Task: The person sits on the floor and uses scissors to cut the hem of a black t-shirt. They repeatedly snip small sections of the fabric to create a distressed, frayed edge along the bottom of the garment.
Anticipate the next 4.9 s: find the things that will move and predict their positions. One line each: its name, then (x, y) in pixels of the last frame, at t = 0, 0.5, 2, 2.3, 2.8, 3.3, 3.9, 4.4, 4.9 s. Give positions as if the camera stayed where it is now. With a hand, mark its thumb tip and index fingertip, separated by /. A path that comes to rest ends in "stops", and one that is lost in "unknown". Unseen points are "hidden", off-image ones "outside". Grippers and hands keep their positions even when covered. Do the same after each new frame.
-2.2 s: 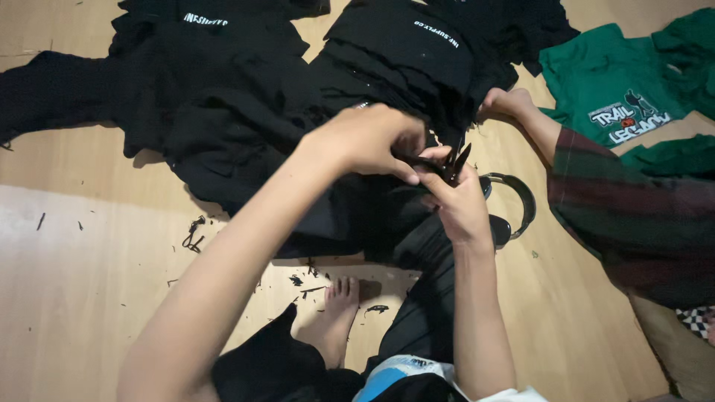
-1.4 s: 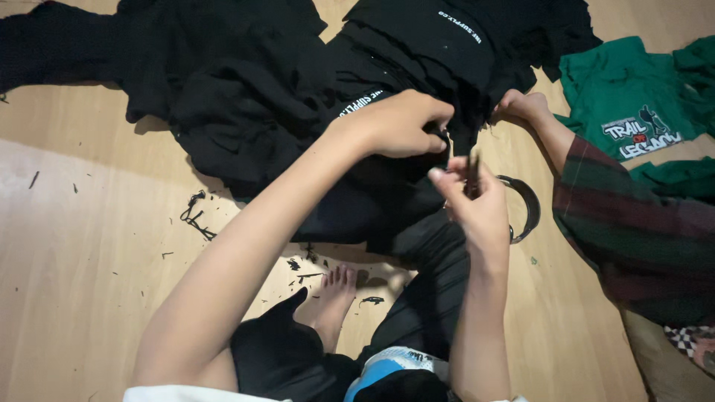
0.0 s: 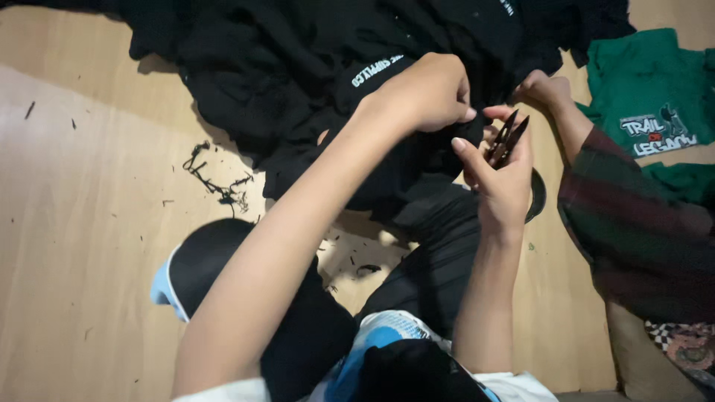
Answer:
black thread snips: (502, 144) (502, 151) (440, 221) (436, 221) (450, 204) (478, 169) (484, 169) (487, 162) (472, 158)
black t-shirt with white logo: (391, 168) (403, 165) (394, 171) (397, 167) (405, 168) (406, 169) (402, 178) (368, 169) (352, 174)
left hand: (469, 115)/(463, 119) (465, 108)/(458, 116) (435, 120)/(381, 120) (441, 95)/(438, 102) (433, 75)/(440, 84) (453, 82)/(455, 107) (457, 121)/(457, 115) (466, 127)/(462, 129) (450, 130)/(447, 132)
right hand: (457, 139)/(487, 116) (466, 136)/(480, 117) (438, 184)/(421, 185) (459, 186)/(431, 179) (431, 184)/(435, 170) (473, 165)/(473, 135) (473, 157)/(482, 133) (478, 155)/(495, 135) (465, 153)/(479, 134)

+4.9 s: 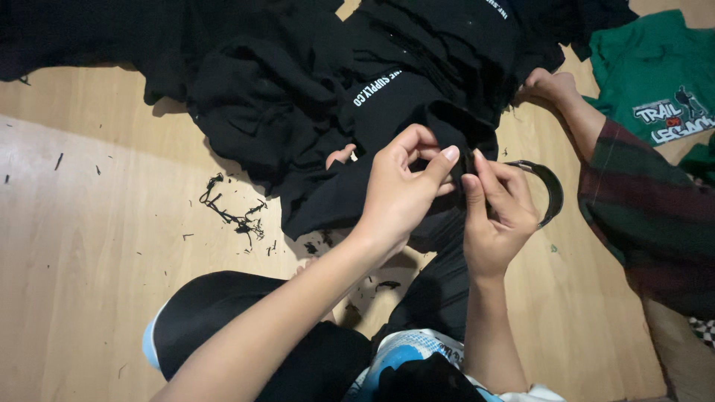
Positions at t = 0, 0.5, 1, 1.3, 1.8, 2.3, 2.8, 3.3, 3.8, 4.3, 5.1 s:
black thread snips: (475, 175) (449, 183) (462, 188) (460, 191) (446, 192) (455, 189) (440, 206) (467, 189) (481, 166) (492, 167) (446, 184)
black t-shirt with white logo: (357, 199) (340, 205) (335, 205) (337, 206) (340, 203) (341, 203) (341, 207) (346, 207) (358, 210) (349, 207) (343, 208)
left hand: (450, 149)/(448, 150) (418, 164)/(413, 167) (397, 177)/(392, 173) (408, 173)/(399, 166) (414, 182)/(408, 168) (417, 188)/(410, 176) (413, 168)/(405, 185) (408, 166)/(419, 194) (423, 177)/(441, 182) (416, 171)/(420, 163) (415, 173)/(416, 157)
right hand: (468, 171)/(480, 152) (440, 180)/(445, 161) (454, 188)/(461, 161) (435, 183)/(444, 158) (427, 180)/(431, 160) (445, 178)/(446, 162) (414, 214)/(424, 184) (474, 191)/(445, 168) (460, 154)/(452, 169) (471, 143)/(466, 126) (432, 184)/(440, 166)

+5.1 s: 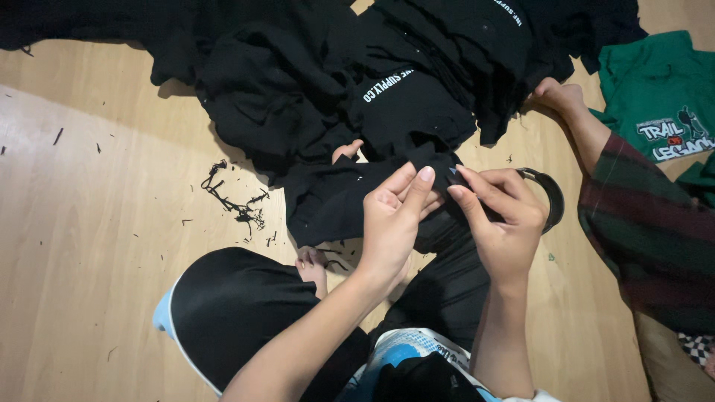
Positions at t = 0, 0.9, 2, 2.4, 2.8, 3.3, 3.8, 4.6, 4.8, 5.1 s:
black thread snips: (465, 183) (474, 189) (475, 192) (475, 207) (474, 200) (475, 199) (464, 193) (465, 190) (462, 185) (481, 186)
left hand: (434, 171)/(434, 155) (424, 177)/(426, 161) (423, 176)/(427, 163) (421, 167)/(424, 151) (420, 169)/(421, 152) (415, 172)/(415, 155) (418, 169)/(421, 154) (422, 171)/(424, 155) (419, 171)/(424, 156) (421, 181)/(426, 168)
right hand: (450, 182)/(460, 165) (467, 187)/(465, 165) (471, 188)/(468, 175) (458, 201)/(469, 181) (464, 198)/(468, 180) (464, 195)/(468, 181) (456, 192)/(462, 175) (453, 187)/(461, 167) (452, 182)/(458, 162) (466, 176)/(474, 154)

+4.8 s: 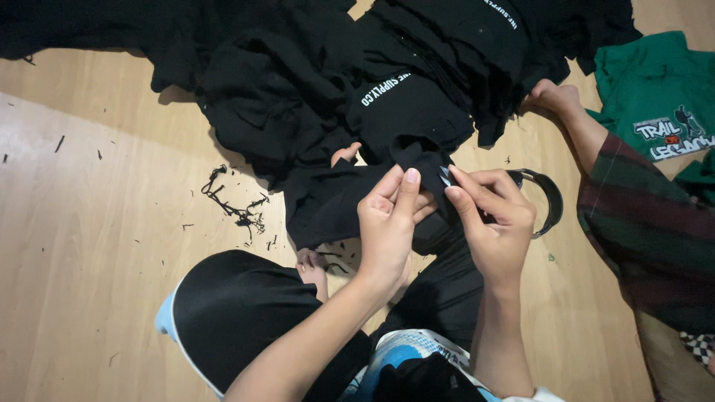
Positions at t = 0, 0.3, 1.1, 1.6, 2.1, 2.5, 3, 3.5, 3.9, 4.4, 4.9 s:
black thread snips: (458, 186) (477, 188) (492, 158) (487, 173) (465, 163) (530, 167) (550, 168) (562, 168) (506, 186) (502, 208) (479, 233)
black t-shirt with white logo: (353, 201) (354, 201) (417, 210) (420, 183) (428, 177) (464, 152) (460, 171) (473, 165) (451, 194) (433, 201) (393, 206)
left hand: (416, 173)/(421, 159) (418, 183)/(423, 170) (441, 160)/(439, 180) (413, 108)/(420, 107) (439, 136)/(431, 129) (479, 167)/(460, 96) (449, 223)/(456, 180) (424, 205)/(454, 167) (431, 171)/(447, 177) (353, 172)/(375, 158) (353, 193)/(348, 168)
right hand: (448, 183)/(454, 164) (462, 177)/(469, 156) (467, 155)/(458, 153) (444, 180)/(454, 141) (439, 169)/(454, 145) (494, 163)/(498, 139) (527, 159)/(514, 134) (537, 158)/(525, 137) (474, 184)/(488, 168) (475, 198)/(470, 187) (442, 233)/(442, 218)

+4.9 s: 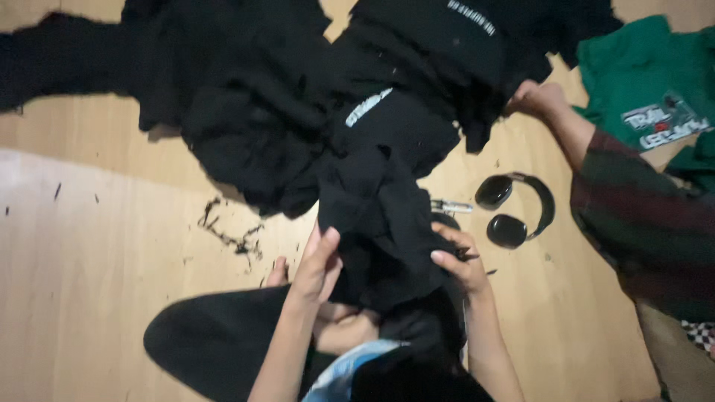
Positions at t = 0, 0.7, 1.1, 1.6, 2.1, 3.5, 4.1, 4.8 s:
black thread snips: (464, 255) (443, 262) (424, 280) (450, 275) (448, 298) (438, 314) (429, 327) (447, 307)
black t-shirt with white logo: (378, 234) (364, 248) (363, 261) (367, 256) (373, 262) (357, 277) (359, 292) (365, 290)
left hand: (336, 228)/(331, 200) (347, 252)/(343, 235) (374, 311)/(360, 272) (353, 296)/(331, 273) (344, 295)/(349, 275) (376, 333)/(376, 312) (336, 349)/(354, 312) (361, 338)/(332, 346)
right hand: (428, 257)/(427, 241) (417, 247)/(424, 242) (392, 266)/(395, 267) (424, 267)/(419, 265) (430, 288)/(421, 286) (404, 306)/(393, 291) (392, 320)/(409, 281) (427, 307)/(432, 304)

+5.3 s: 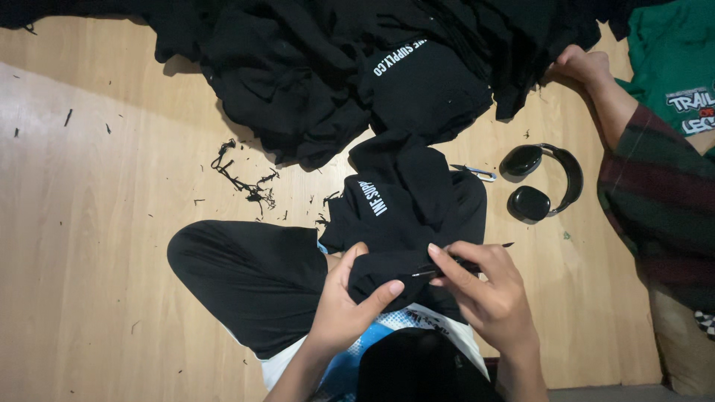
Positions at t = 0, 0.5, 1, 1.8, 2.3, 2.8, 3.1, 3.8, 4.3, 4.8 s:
black thread snips: (445, 270) (433, 259) (440, 260) (430, 261) (438, 263) (429, 264) (447, 257) (429, 262) (427, 265) (433, 266)
left hand: (400, 281)/(370, 283) (399, 274)/(384, 270) (400, 269)/(390, 258) (409, 271)/(389, 272) (412, 272)/(390, 270) (414, 273)/(399, 265) (411, 270)/(398, 264) (411, 271)/(395, 267) (411, 273)/(392, 271) (410, 273)/(397, 265)
right hand: (437, 275)/(434, 249) (441, 250)/(430, 244) (449, 245)/(441, 241) (444, 251)/(427, 244) (447, 253)/(438, 238) (443, 251)/(427, 245) (454, 253)/(448, 232) (441, 255)/(425, 243) (445, 254)/(425, 246) (447, 259)/(430, 241)

